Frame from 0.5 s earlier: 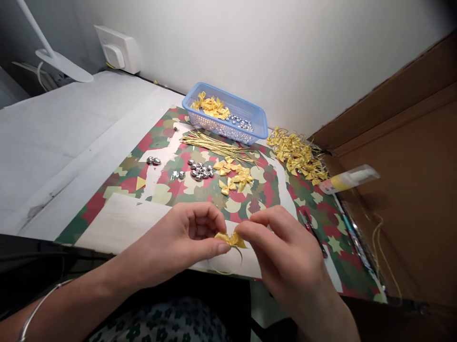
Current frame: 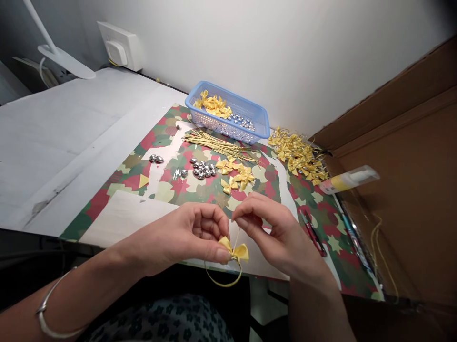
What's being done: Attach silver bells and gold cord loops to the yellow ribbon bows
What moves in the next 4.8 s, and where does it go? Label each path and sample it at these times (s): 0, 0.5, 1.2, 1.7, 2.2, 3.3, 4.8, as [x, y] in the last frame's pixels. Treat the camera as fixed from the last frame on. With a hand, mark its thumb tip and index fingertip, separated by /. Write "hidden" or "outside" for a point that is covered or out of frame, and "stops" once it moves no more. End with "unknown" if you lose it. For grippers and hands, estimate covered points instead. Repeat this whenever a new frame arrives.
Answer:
yellow ribbon bow with silver bell and gold cord loop: [233, 253] [230, 240] [238, 252] [241, 256] [237, 253] [243, 246] [238, 231]
left hand: [235, 257]/[225, 238] [237, 242]/[229, 233] [234, 252]/[245, 259] [238, 258]/[238, 267] [238, 247]/[242, 242] [229, 239]/[235, 253] [227, 230]/[231, 239]
right hand: [242, 215]/[237, 228] [258, 230]/[246, 226] [229, 211]/[230, 221] [233, 207]/[232, 215] [249, 204]/[248, 211] [272, 195]/[273, 194] [245, 231]/[240, 229]

